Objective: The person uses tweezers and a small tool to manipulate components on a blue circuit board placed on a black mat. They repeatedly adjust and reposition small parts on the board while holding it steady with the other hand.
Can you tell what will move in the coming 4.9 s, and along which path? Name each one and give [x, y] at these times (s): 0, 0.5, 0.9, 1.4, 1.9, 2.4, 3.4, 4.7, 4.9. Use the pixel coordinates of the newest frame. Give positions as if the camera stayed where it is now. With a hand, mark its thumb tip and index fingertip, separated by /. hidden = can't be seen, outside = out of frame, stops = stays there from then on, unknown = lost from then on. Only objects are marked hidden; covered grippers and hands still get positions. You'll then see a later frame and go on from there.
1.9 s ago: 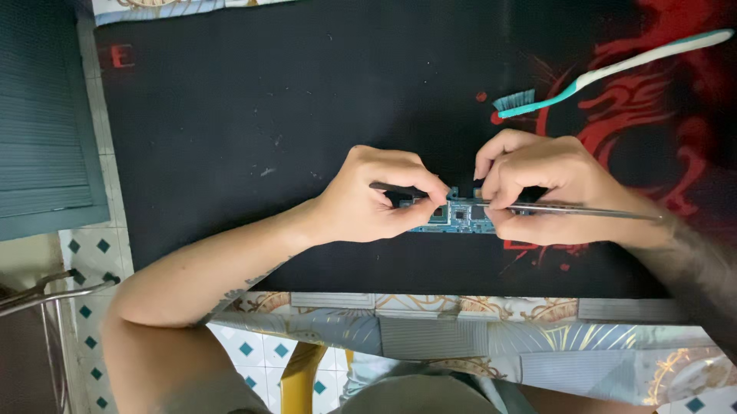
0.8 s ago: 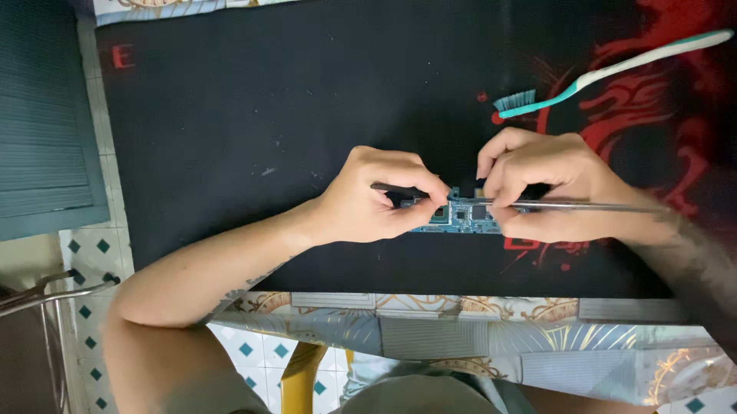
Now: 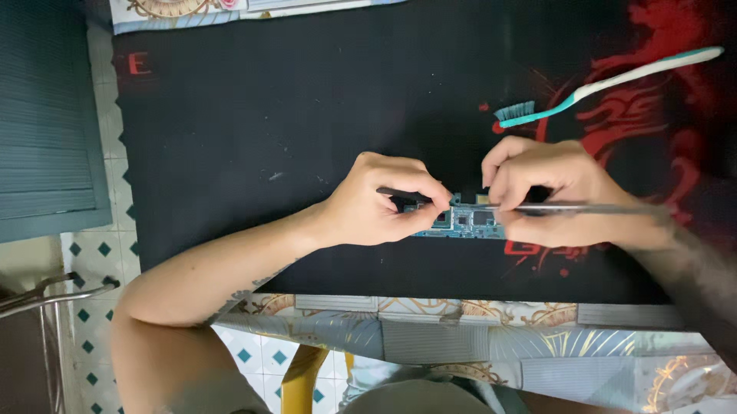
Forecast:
silver perforated tweezers: [564, 208] [560, 211] [564, 213] [561, 214] [560, 227] [561, 222] [558, 220] [554, 228] [554, 233]
right hand: [496, 219]/[515, 219] [486, 215]/[493, 220] [490, 223]/[502, 222] [489, 222]/[501, 227] [486, 230]/[503, 232] [485, 223]/[503, 232] [484, 217]/[495, 219] [478, 211]/[499, 221] [476, 227]/[496, 230]

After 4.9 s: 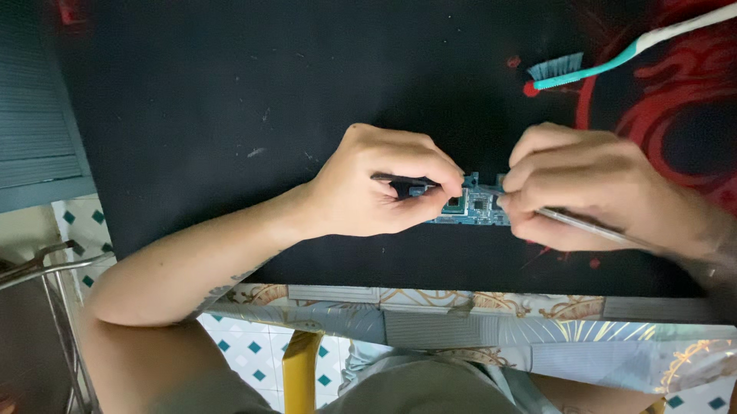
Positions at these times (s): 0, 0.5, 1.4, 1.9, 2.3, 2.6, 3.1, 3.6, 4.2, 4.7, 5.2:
blue circuit board: [485, 206] [485, 204] [487, 205] [489, 207] [488, 206] [489, 205] [488, 206] [488, 206] [492, 206] [493, 206] [520, 199]
silver perforated tweezers: [599, 230] [593, 240] [615, 204] [641, 164] [620, 182] [596, 201] [595, 208] [600, 207] [610, 200] [656, 158] [703, 182]
thin black tool: [418, 182] [418, 179] [419, 180] [420, 183] [416, 182] [420, 184] [419, 183] [419, 183] [421, 182] [417, 196] [460, 229]
left hand: [457, 185]/[458, 194] [458, 183]/[455, 192] [456, 185]/[457, 194] [460, 188]/[462, 195] [456, 182]/[457, 197] [456, 187]/[457, 201] [456, 187]/[456, 200] [457, 186]/[457, 199] [459, 186]/[460, 196] [468, 201]/[475, 205] [513, 224]/[516, 233]
right hand: [497, 218]/[523, 222] [493, 216]/[531, 226] [512, 193]/[528, 196] [545, 155]/[518, 151] [580, 160]/[514, 151] [510, 187]/[518, 192] [510, 195]/[527, 205] [509, 198]/[519, 209] [515, 184]/[523, 194] [529, 164]/[558, 164] [554, 206]/[590, 202]

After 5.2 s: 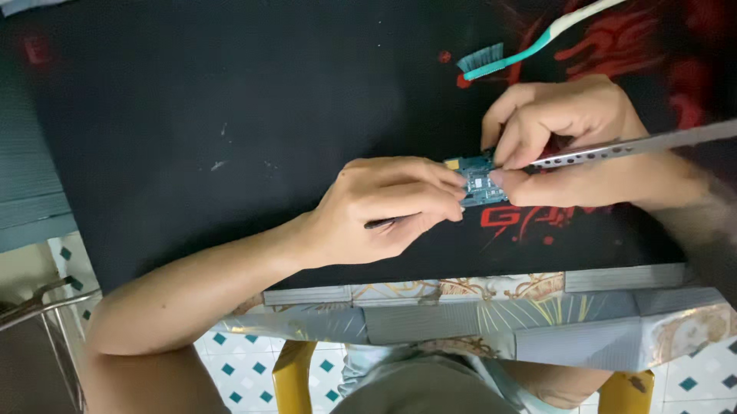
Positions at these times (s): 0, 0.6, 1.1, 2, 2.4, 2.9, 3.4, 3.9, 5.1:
blue circuit board: [461, 184] [460, 171] [459, 166] [460, 167] [460, 167] [459, 167] [459, 169] [461, 171] [426, 182]
silver perforated tweezers: [610, 149] [583, 172] [565, 176] [565, 176] [565, 177] [565, 177] [565, 178] [572, 182] [612, 158]
thin black tool: [403, 216] [402, 201] [406, 205] [407, 206] [406, 206] [405, 205] [406, 207] [408, 208] [374, 216]
left hand: [450, 206]/[454, 214] [440, 189]/[454, 194] [438, 190]/[451, 187] [439, 190]/[453, 190] [439, 191]/[453, 189] [440, 189]/[450, 189] [439, 193]/[450, 191] [442, 193]/[454, 196] [422, 188]/[441, 190]
right hand: [490, 187]/[520, 180] [494, 203]/[527, 192] [488, 193]/[520, 188] [487, 191]/[521, 193] [490, 199]/[523, 188] [489, 193]/[522, 191] [485, 194]/[515, 191] [490, 195]/[523, 194] [487, 182]/[507, 176]

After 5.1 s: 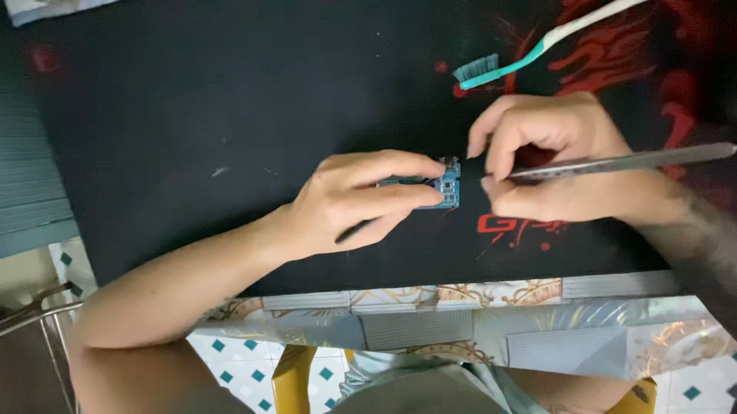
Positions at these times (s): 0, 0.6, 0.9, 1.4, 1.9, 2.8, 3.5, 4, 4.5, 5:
blue circuit board: [420, 187] [431, 176] [435, 174] stops
silver perforated tweezers: [605, 164] [565, 177] [564, 179] [565, 178] [568, 179] [567, 180] [566, 183] stops
thin black tool: [368, 221] [374, 195] [378, 195] stops
left hand: [417, 194]/[435, 196] [421, 186]/[423, 196] [422, 178]/[428, 195] [422, 181]/[429, 196] [425, 181]/[429, 196] [424, 180]/[427, 198] [422, 181]/[429, 196] [426, 187]/[431, 197] stops
right hand: [481, 188]/[501, 181] [464, 195]/[494, 196] [459, 186]/[497, 191] [459, 184]/[497, 196] [457, 185]/[499, 190] [463, 180]/[498, 191] [459, 188]/[495, 195] [458, 184]/[498, 195] [456, 191]/[501, 192] [460, 191]/[501, 195]

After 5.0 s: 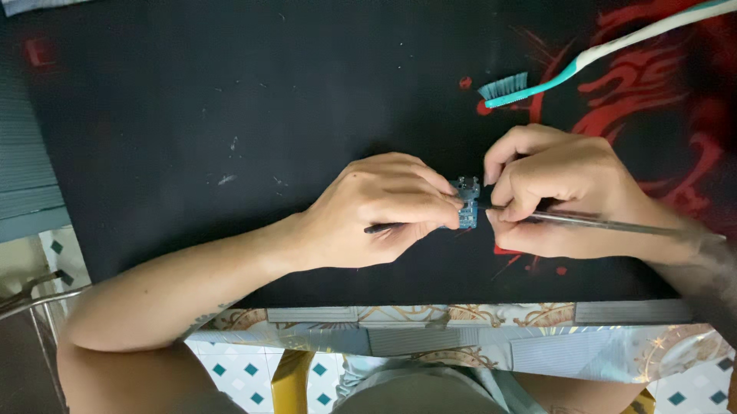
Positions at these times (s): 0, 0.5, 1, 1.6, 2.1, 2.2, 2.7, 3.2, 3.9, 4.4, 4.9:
blue circuit board: [463, 204] [462, 205] [462, 205] [459, 209] [466, 205] [459, 199] [413, 215] [406, 220] [424, 228] [448, 212] [445, 214]
silver perforated tweezers: [599, 222] [596, 217] [597, 218] [608, 203] [615, 194] [584, 192] [550, 220] [518, 241] [530, 184] [554, 164] [566, 204]
thin black tool: [398, 224] [399, 225] [399, 225] [390, 229] [400, 241] [379, 239] [339, 225] [335, 216] [361, 217] [377, 213] [379, 212]
left hand: [449, 214]/[455, 225] [443, 214]/[457, 219] [446, 210]/[455, 221] [448, 220]/[450, 223] [445, 234]/[466, 230] [445, 222]/[460, 224] [396, 205]/[409, 199] [391, 200]/[403, 205] [410, 220]/[409, 228] [421, 214]/[424, 222] [418, 206]/[421, 223]
right hand: [482, 216]/[526, 225] [481, 209]/[522, 217] [481, 208]/[521, 223] [491, 212]/[518, 210] [498, 179]/[508, 188] [491, 172]/[485, 165] [479, 203]/[472, 195] [450, 238]/[450, 206] [459, 152]/[459, 133] [488, 160]/[488, 130] [463, 200]/[505, 209]

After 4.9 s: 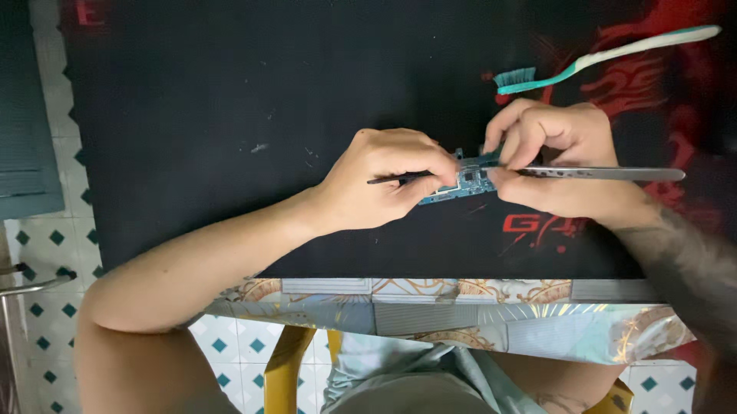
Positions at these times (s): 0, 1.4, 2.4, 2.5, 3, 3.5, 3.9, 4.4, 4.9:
silver perforated tweezers: [576, 173] [579, 174] [577, 172] [573, 175] [574, 174] [579, 172] [574, 172] [577, 154] [588, 153]

